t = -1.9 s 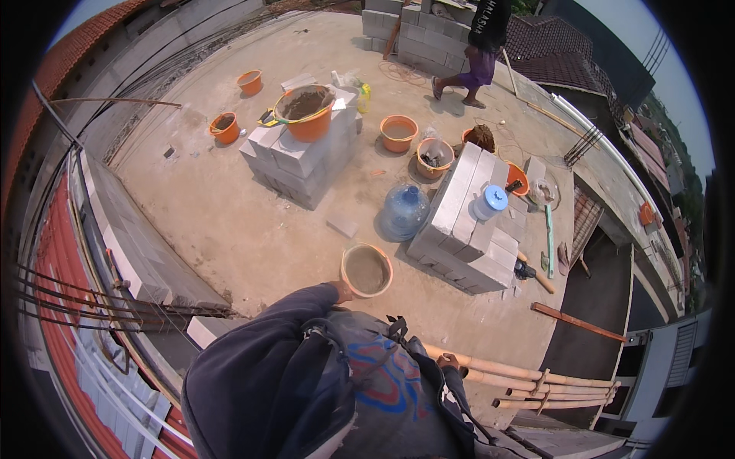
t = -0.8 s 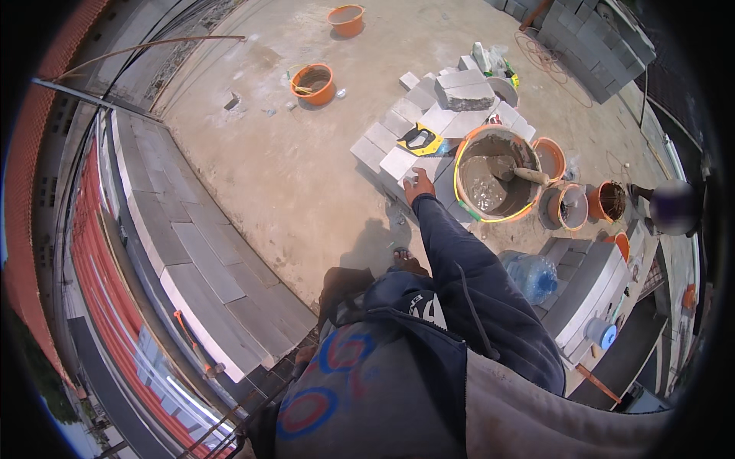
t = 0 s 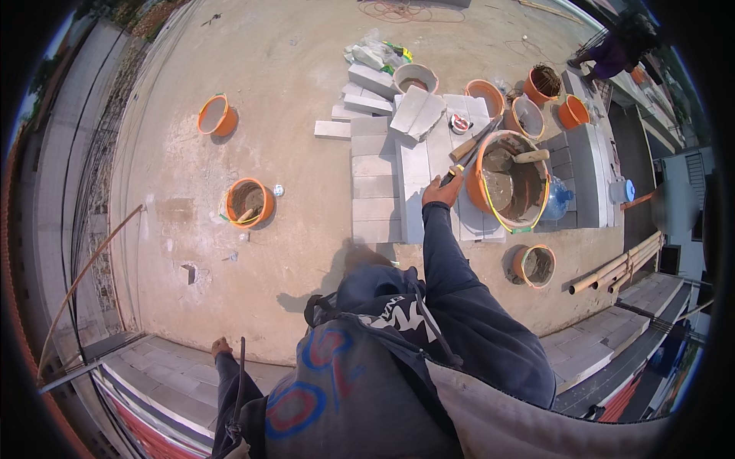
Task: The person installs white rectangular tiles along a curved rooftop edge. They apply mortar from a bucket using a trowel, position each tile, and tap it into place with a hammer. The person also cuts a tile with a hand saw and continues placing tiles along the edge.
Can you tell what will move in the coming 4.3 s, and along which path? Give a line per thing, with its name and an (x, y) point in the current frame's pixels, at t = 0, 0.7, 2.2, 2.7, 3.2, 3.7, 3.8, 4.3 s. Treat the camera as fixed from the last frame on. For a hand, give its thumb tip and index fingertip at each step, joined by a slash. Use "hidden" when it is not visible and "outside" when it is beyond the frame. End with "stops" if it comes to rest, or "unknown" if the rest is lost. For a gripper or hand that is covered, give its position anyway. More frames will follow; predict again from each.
hand saw with yellow handle: (462, 164) (425, 141) (421, 151) (421, 158) (423, 149) (427, 138) (434, 118) (431, 130)
left hand: (232, 329)/(230, 329) (386, 130)/(384, 133) (438, 98)/(426, 86) (438, 99)/(426, 88) (437, 98)/(425, 89) stops
right hand: (442, 179)/(456, 169) (414, 169)/(426, 166) (412, 168)/(423, 167) (410, 177)/(424, 175) (411, 164)/(426, 161) (422, 151)/(432, 153) (429, 132)/(438, 137) (420, 148)/(432, 148)

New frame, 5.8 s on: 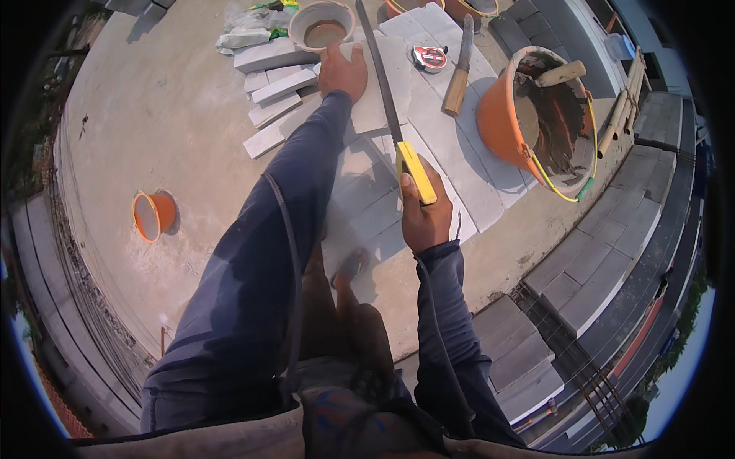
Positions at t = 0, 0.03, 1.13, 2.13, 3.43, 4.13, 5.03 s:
hand saw with yellow handle: (394, 124) (393, 133) (409, 188) (404, 167) (411, 174) (411, 165) (408, 131)
left hand: (359, 46)/(338, 43) (357, 45)/(337, 42) (357, 46)/(339, 41) (360, 39)/(338, 36) (361, 44)/(339, 38) (357, 65)/(344, 52) (362, 38)/(342, 35)
right hand: (409, 187)/(420, 166) (410, 212)/(422, 190) (417, 265)/(429, 246) (415, 236)/(427, 217) (418, 235)/(430, 214) (415, 225)/(429, 203) (419, 200)/(430, 177)

